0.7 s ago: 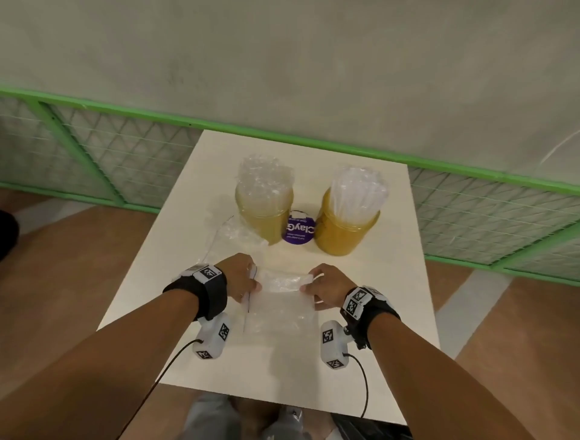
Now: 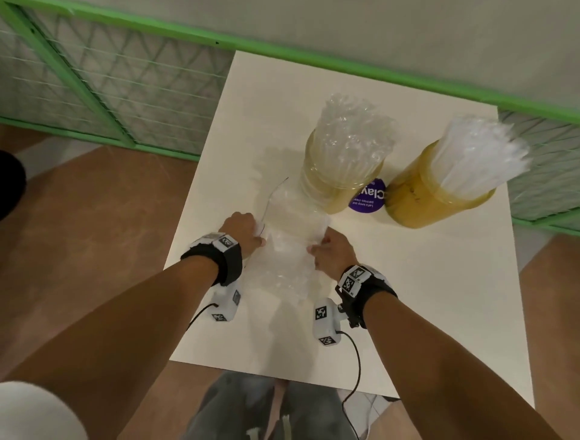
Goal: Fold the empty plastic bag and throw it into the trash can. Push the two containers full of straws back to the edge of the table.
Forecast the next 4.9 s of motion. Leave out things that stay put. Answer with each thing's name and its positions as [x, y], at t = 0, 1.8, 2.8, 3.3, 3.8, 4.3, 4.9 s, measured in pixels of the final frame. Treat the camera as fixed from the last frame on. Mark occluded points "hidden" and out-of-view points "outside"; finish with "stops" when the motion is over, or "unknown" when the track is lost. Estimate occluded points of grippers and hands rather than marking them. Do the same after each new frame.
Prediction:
clear plastic zip bag: [283, 263] hidden hidden [468, 340] hidden hidden hidden
clear plastic zip bag: [294, 212] hidden hidden [468, 340] hidden hidden hidden
yellow container of white straws: [449, 177] [449, 177] [449, 177] [449, 177] [449, 177] [451, 176] [436, 173]

